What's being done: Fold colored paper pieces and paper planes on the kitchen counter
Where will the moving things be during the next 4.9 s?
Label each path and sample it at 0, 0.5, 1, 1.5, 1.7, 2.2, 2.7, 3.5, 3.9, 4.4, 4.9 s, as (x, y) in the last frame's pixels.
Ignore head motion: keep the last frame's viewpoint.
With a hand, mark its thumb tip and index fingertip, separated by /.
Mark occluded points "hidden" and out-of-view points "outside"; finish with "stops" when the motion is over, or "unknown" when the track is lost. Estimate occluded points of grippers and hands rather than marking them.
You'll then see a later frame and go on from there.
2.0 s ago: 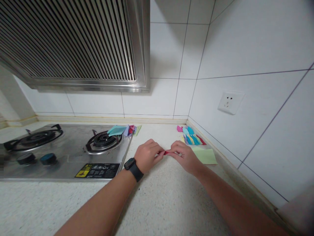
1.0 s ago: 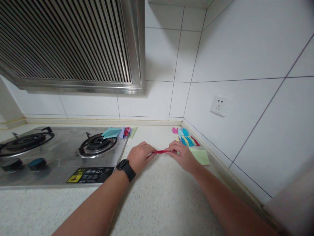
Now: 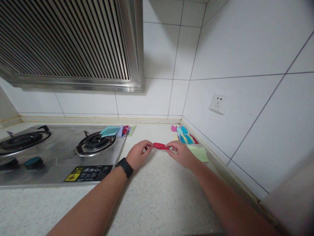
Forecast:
narrow red folded paper: (160, 146) (159, 147) (155, 150) (171, 136) (173, 138) (175, 138) stops
purple paper plane: (120, 131) (120, 131) (120, 131) (120, 131) (120, 131) (120, 131) (120, 131) (122, 126) (118, 120) (148, 127) (154, 149)
left hand: (151, 148)/(154, 147) (151, 147)/(152, 147) (149, 145)/(149, 145) (150, 150)/(151, 148) (151, 151)/(151, 151) (151, 153)/(152, 155) (149, 151)/(150, 152) (128, 132)/(124, 134) (120, 120)/(118, 122) (137, 128)/(139, 124) (145, 140)/(147, 141)
right hand: (167, 150)/(165, 148) (168, 150)/(166, 149) (166, 153)/(162, 154) (167, 150)/(171, 144) (168, 148)/(173, 144) (169, 147)/(175, 143) (156, 167)/(152, 158) (159, 165)/(155, 159) (159, 165)/(155, 160) (161, 157)/(158, 154) (164, 152)/(163, 147)

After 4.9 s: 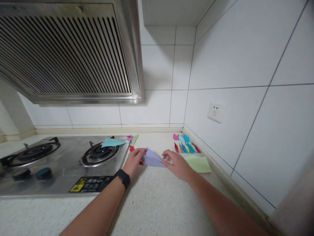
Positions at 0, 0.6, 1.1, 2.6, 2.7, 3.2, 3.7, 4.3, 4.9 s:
purple paper plane: (153, 159) (154, 156) (152, 155) (157, 152) (156, 152) (157, 152) (158, 151) stops
left hand: (145, 149)/(147, 150) (142, 147)/(145, 144) (156, 160)/(153, 156) (159, 165)/(157, 165) (158, 164)/(157, 165) (158, 163)/(156, 166) (158, 162)/(157, 164) stops
right hand: (164, 161)/(163, 156) (164, 159)/(163, 160) (162, 159)/(160, 160) (158, 166)/(155, 161) (158, 166)/(155, 161) (158, 167)/(155, 162) (159, 163)/(157, 163) (161, 162)/(161, 164) (161, 162)/(161, 163)

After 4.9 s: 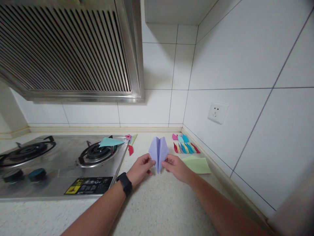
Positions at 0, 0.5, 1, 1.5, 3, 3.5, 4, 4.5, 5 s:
purple paper plane: (158, 151) (157, 152) (159, 153) (162, 159) (159, 155) stops
left hand: (157, 162)/(156, 163) (157, 162)/(157, 161) (156, 163)/(156, 163) (159, 168)/(159, 167) (156, 163)/(156, 162) (157, 164)/(158, 162) (157, 165)/(157, 163) stops
right hand: (161, 163)/(161, 164) (161, 163)/(162, 164) (165, 157)/(166, 151) (167, 156)/(170, 146) (168, 161)/(162, 162) (166, 165)/(159, 162) (165, 164)/(159, 161) (167, 162)/(161, 160) (170, 160)/(163, 159)

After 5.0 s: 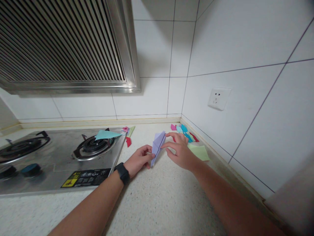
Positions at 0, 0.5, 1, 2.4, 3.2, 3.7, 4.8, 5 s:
purple paper plane: (158, 146) (158, 147) (158, 148) (154, 147) (151, 145) (150, 140) (148, 139) (148, 139)
left hand: (156, 156)/(155, 153) (156, 155)/(155, 154) (155, 152)/(155, 153) (155, 154)/(154, 150) (154, 153)/(152, 143) (155, 150)/(153, 144) (155, 151)/(154, 147) (155, 151)/(155, 149)
right hand: (168, 149)/(162, 148) (170, 147)/(164, 145) (165, 153)/(159, 150) (163, 160)/(155, 151) (161, 164)/(152, 150) (158, 161)/(153, 147) (159, 158)/(156, 153) (159, 159)/(155, 153)

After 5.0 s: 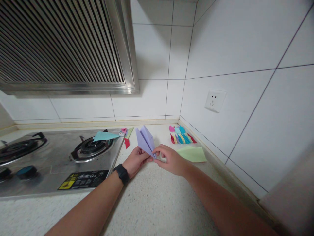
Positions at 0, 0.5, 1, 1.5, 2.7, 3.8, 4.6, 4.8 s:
purple paper plane: (146, 140) (148, 140) (159, 142) (161, 146) stops
left hand: (153, 152)/(153, 150) (152, 152)/(152, 148) (153, 154)/(152, 153) (151, 153)/(151, 151) (145, 146)/(143, 138) (149, 151)/(149, 144) stops
right hand: (157, 161)/(153, 154) (159, 159)/(153, 151) (171, 140)/(169, 135) (173, 140)/(167, 135) (168, 144)/(165, 142) (168, 146)/(165, 136) (170, 144)/(166, 136) (170, 144)/(166, 135)

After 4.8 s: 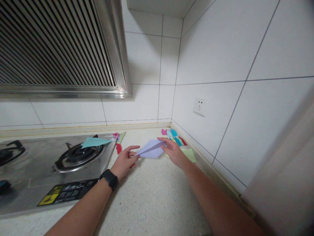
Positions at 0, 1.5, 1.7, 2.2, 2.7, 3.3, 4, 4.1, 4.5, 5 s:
purple paper plane: (151, 149) (165, 143) (177, 150) (175, 157) (176, 156) (173, 155) (190, 150) stops
left hand: (141, 156)/(140, 147) (147, 169)/(146, 156) (147, 170)/(148, 161) (147, 170)/(149, 166) (148, 171)/(149, 167) (144, 167)/(146, 165) (127, 156)/(128, 150) (125, 156)/(124, 150) (129, 157)/(125, 150) unknown
right hand: (162, 147)/(158, 139) (174, 139)/(172, 139) (183, 142)/(182, 143) (176, 146)/(172, 144) (176, 151)/(174, 153) (176, 153)/(172, 153) (168, 151)/(165, 150) (168, 151)/(165, 151) (167, 151)/(165, 151) (167, 150)/(164, 146)

